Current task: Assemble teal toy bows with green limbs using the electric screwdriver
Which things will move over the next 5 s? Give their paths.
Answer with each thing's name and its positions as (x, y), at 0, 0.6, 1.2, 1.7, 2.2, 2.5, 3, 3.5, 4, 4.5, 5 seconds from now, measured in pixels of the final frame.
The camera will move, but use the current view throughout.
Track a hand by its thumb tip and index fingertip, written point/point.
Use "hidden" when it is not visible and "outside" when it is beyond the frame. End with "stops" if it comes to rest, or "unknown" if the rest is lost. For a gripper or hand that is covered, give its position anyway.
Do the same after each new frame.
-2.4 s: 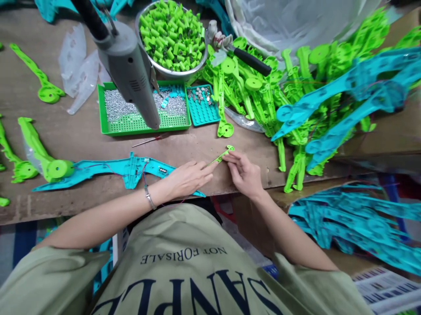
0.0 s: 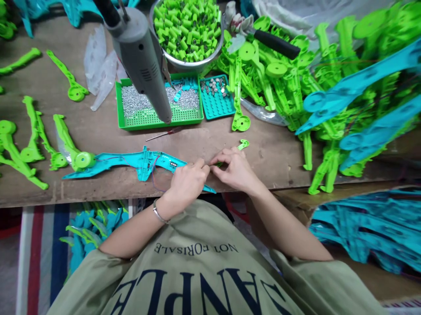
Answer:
green limb base half: (225, 160) (220, 161) (219, 162) (219, 161) (219, 160) (219, 159) (218, 162) (207, 166) stops
translucent plastic blade insert: (237, 43) (237, 43) (237, 43) (237, 43) (237, 43) (237, 43) (237, 43) (237, 43) (233, 42) (230, 41) (253, 37)
left hand: (201, 173)/(202, 174) (194, 180)/(200, 178) (185, 168)/(186, 172) (184, 173)/(186, 177) (181, 173)/(180, 176) (175, 167)/(177, 170) (183, 157)/(185, 160) (173, 155)/(175, 159) (168, 162)/(173, 160) (163, 167)/(171, 156) (146, 181)/(146, 170)
right hand: (212, 166)/(209, 168) (209, 168)/(205, 172) (211, 170)/(203, 175) (205, 171)/(192, 172) (204, 173)/(190, 172) (205, 174)/(188, 171) (202, 173)/(188, 172) (207, 143)/(189, 141) (237, 55)/(229, 38) (233, 54)/(224, 34) (252, 48)/(253, 16)

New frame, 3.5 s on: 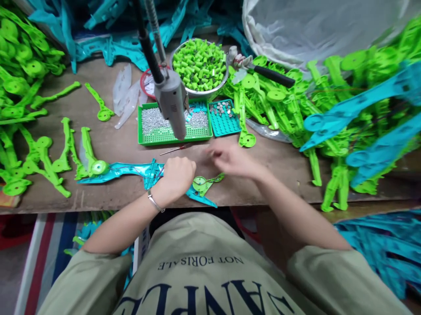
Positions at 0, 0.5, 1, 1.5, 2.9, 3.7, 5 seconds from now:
translucent plastic blade insert: (239, 75) (238, 74) (236, 73) (255, 71) (230, 182) (225, 181) (224, 178)
left hand: (186, 167)/(187, 171) (181, 174)/(185, 171) (177, 178)/(184, 168) (166, 189)/(169, 179) (198, 190)/(208, 172) (209, 197)/(216, 181) (208, 193)/(213, 185)
right hand: (218, 157)/(201, 155) (243, 83)/(236, 71) (240, 82)/(231, 68) (256, 79)/(256, 56) (233, 180)/(235, 180) (223, 177)/(231, 179) (233, 170)/(243, 171)

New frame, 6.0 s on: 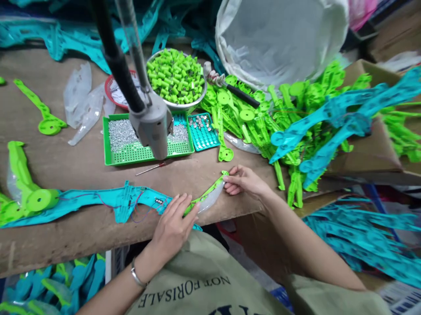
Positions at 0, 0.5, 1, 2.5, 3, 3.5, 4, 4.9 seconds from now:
green limb cover half: (222, 136) (222, 136) (222, 136) (230, 217) (221, 223) (213, 215) (208, 195) (209, 194)
left hand: (193, 214)/(200, 204) (191, 214)/(199, 203) (195, 216)/(200, 201) (200, 245)/(207, 230) (194, 246)/(201, 231) (190, 235)/(197, 222) (198, 215)/(201, 199) (200, 212)/(201, 195)
right hand: (218, 178)/(231, 174) (223, 169)/(229, 170) (242, 127)/(246, 118) (214, 226)/(214, 223) (220, 217)/(216, 212) (232, 195)/(231, 189) (228, 175)/(229, 173) (222, 173)/(227, 171)

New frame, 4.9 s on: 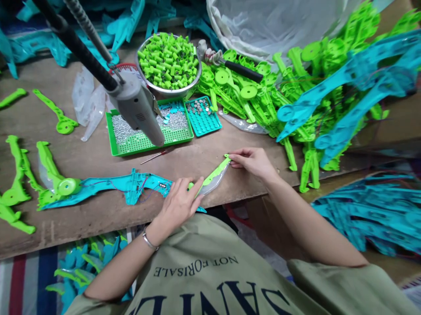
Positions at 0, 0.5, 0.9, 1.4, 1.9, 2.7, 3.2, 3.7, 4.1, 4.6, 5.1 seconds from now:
left hand: (202, 195)/(202, 179) (202, 198)/(203, 177) (203, 199)/(203, 177) (204, 200)/(203, 177) (205, 202)/(200, 169) (194, 206)/(194, 197) (191, 210)/(191, 198) (194, 203)/(192, 198) (187, 206)/(187, 200) (185, 207)/(185, 199) (183, 204)/(189, 196)
right hand: (223, 157)/(228, 155) (225, 157)/(228, 157) (218, 160)/(223, 162) (214, 170)/(216, 173) (206, 179)/(210, 180) (205, 183)/(208, 179) (203, 183)/(208, 180) (200, 188)/(205, 183) (200, 189)/(205, 184) (188, 200)/(195, 193) (181, 205)/(191, 202)

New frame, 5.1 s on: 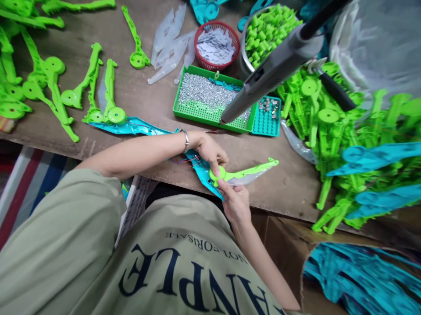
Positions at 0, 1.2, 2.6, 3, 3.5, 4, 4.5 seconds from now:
translucent plastic blade insert: (247, 179) (251, 168) (235, 168) stops
green limb cover half: (242, 174) (244, 161) (231, 163) (231, 163) (237, 160) (237, 159) (232, 160)
left hand: (214, 181)/(218, 177) (227, 160)/(220, 166) (209, 150)/(212, 152) (198, 173)/(206, 171) (213, 177)/(215, 170) (210, 175)/(216, 170) (207, 180)/(213, 176)
right hand: (216, 180)/(220, 183) (267, 165)/(246, 164) (277, 145)/(285, 144) (239, 142)/(245, 134) (220, 165)/(214, 168) (219, 167)/(214, 169) (215, 163)/(215, 159)

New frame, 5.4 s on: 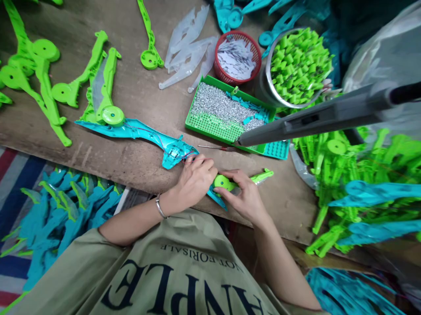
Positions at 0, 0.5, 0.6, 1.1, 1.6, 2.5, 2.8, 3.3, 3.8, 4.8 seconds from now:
gray electric screwdriver: (326, 116) (326, 116) (326, 116) (326, 116) (391, 107) (325, 105) (337, 105) (352, 223) (285, 201) (306, 101)
left hand: (213, 173)/(212, 176) (215, 193)/(221, 190) (216, 199)/(219, 196) (221, 201)/(228, 192) (211, 189)/(220, 184) (213, 188)/(221, 180) (212, 186)/(223, 175) (214, 189)/(221, 176) (211, 188)/(220, 176) (221, 197)/(226, 180)
right hand: (214, 187)/(218, 176) (227, 182)/(221, 171) (225, 181)/(222, 173) (233, 146)/(270, 122) (292, 112)/(315, 103) (271, 106)/(278, 101) (280, 103)/(286, 100) (256, 193)/(267, 185) (224, 192)/(229, 187) (253, 105)/(261, 100)

